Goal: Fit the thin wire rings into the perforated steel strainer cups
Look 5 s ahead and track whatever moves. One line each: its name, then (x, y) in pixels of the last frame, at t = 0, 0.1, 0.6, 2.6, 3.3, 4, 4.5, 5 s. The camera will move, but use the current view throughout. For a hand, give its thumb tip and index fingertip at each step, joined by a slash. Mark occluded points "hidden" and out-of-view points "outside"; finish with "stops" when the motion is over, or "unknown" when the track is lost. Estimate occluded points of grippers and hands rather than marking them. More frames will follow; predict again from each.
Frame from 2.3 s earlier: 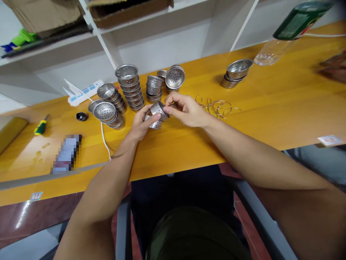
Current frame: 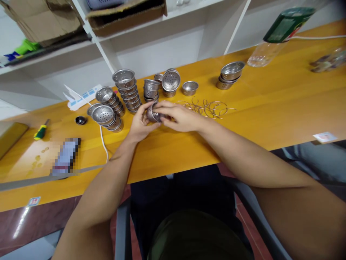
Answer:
perforated steel strainer cup: (154, 113) (155, 113) (158, 112) (190, 85) stops
perforated steel strainer cup: (232, 69) (232, 69) (232, 69) (238, 57) (151, 111) (159, 152) (164, 131) (162, 118)
perforated steel strainer cup: (229, 78) (229, 78) (229, 78) (233, 66) (142, 116) (141, 112) (146, 117) (156, 134)
left hand: (161, 126)/(153, 104) (162, 127)/(153, 106) (165, 127)/(153, 108) (160, 120)/(157, 110) (156, 121)/(151, 104) (150, 112)/(142, 101) (149, 110)/(151, 105) (160, 121)/(166, 121)
right hand: (162, 119)/(153, 120) (161, 123)/(158, 125) (158, 108)/(166, 109) (225, 71)/(231, 65) (155, 122)/(160, 114) (154, 123)/(157, 120) (159, 125)/(153, 127) (159, 111)/(155, 110)

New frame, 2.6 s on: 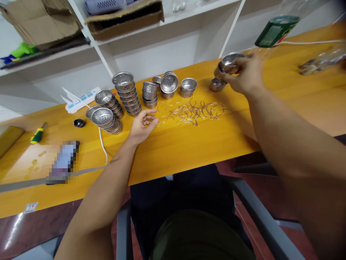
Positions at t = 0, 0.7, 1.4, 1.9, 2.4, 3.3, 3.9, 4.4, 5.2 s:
perforated steel strainer cup: (232, 61) (150, 113) (159, 153) (164, 132) (162, 119) (154, 118) (150, 113) (198, 68) (186, 85)
perforated steel strainer cup: (228, 69) (142, 118) (141, 114) (146, 118) (156, 135) (147, 125) (143, 118) (149, 116) (156, 116)
left hand: (159, 121)/(155, 112) (156, 122)/(150, 105) (150, 113)/(141, 102) (149, 111)/(150, 107) (160, 122)/(166, 122) (158, 119)/(155, 111) (155, 113)/(148, 108) (157, 119)/(148, 107) (162, 129)/(156, 105)
right hand: (220, 74)/(226, 68) (155, 123)/(159, 115) (153, 124)/(156, 121) (159, 126)/(153, 128) (158, 112)/(154, 111) (158, 121)/(167, 117) (162, 121)/(160, 107) (195, 77)/(192, 77) (163, 122)/(160, 117)

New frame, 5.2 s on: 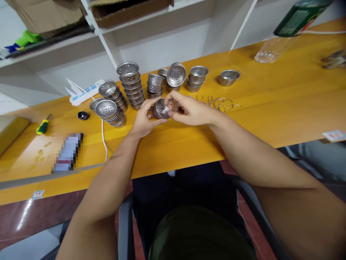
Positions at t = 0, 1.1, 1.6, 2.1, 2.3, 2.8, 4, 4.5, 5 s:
perforated steel strainer cup: (161, 109) (177, 85) (199, 65) stops
perforated steel strainer cup: (228, 77) (228, 77) (233, 60) (242, 33) (168, 86) (155, 107) (163, 104) (209, 60) (203, 63)
left hand: (166, 124)/(161, 98) (162, 118)/(155, 95) (163, 114)/(157, 99) (164, 115)/(160, 101) (158, 112)/(156, 94) (163, 115)/(159, 99) stops
right hand: (167, 116)/(165, 111) (178, 94)/(177, 76) (184, 82)/(188, 71) (178, 89)/(176, 79) (152, 116)/(153, 109) (161, 117)/(168, 112) (164, 119)/(158, 95) (196, 70)/(212, 50) (188, 73)/(204, 54)

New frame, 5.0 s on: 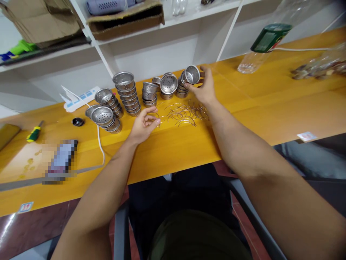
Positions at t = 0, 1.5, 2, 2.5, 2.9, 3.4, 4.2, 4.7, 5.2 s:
perforated steel strainer cup: (102, 116) hidden (155, 118) (168, 135) (180, 151) stops
perforated steel strainer cup: (108, 124) hidden (144, 118) (141, 118) (150, 136) (151, 137) (149, 116) stops
thin wire ring: hidden hidden hidden hidden hidden (174, 113) (168, 95) (159, 98) (155, 104)
right hand: (180, 83)/(193, 66) (200, 66)/(207, 55) (172, 97)/(166, 87) unknown

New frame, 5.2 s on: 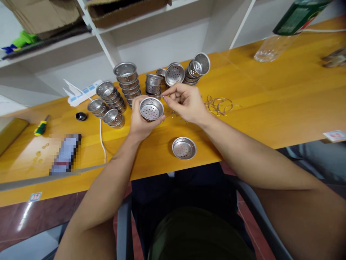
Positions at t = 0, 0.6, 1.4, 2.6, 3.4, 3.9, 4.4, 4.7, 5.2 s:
perforated steel strainer cup: (184, 148) (184, 148) (184, 148) (184, 148) (184, 148) (162, 114) (161, 113) (154, 113) (155, 113)
perforated steel strainer cup: (151, 109) (158, 111) (157, 111) (150, 108) (243, 46) (216, 79) (219, 79) stops
thin wire ring: (158, 97) (160, 105) (159, 110) (153, 106) (242, 46) hidden hidden hidden hidden
thin wire ring: hidden hidden hidden hidden hidden hidden (193, 100) (193, 98) (169, 90)
left hand: (167, 116)/(149, 99) (174, 124)/(156, 100) (165, 130)/(157, 102) (164, 120)/(149, 95) (178, 160)/(184, 124) (167, 128)/(160, 101) (168, 124)/(159, 104) (168, 123)/(156, 106) unknown
right hand: (157, 99)/(161, 98) (157, 104)/(160, 103) (162, 121)/(163, 111) (160, 115)/(158, 105) (235, 49)/(217, 66) (211, 75)/(210, 79) (195, 100)/(194, 102) (197, 100)/(194, 98) (167, 97)/(170, 94)

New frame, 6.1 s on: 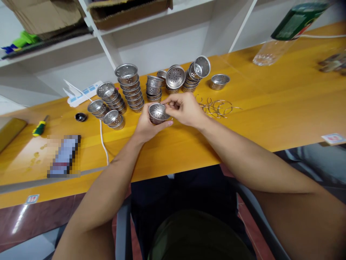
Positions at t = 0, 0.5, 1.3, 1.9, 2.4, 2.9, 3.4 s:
perforated steel strainer cup: (159, 113) (158, 111) (156, 113) (152, 109) (164, 97) hidden hidden
thin wire ring: (162, 107) (162, 106) (159, 113) (154, 108) (164, 96) hidden hidden
left hand: (171, 124)/(158, 105) (173, 123)/(158, 106) (169, 121)/(158, 106) (165, 119)/(151, 99) (168, 124)/(152, 97) (163, 117)/(152, 101) (162, 117)/(153, 101)
right hand: (165, 110)/(161, 110) (162, 110)/(158, 105) (160, 121)/(163, 112) (158, 115)/(156, 104) (162, 110)/(162, 84) unknown

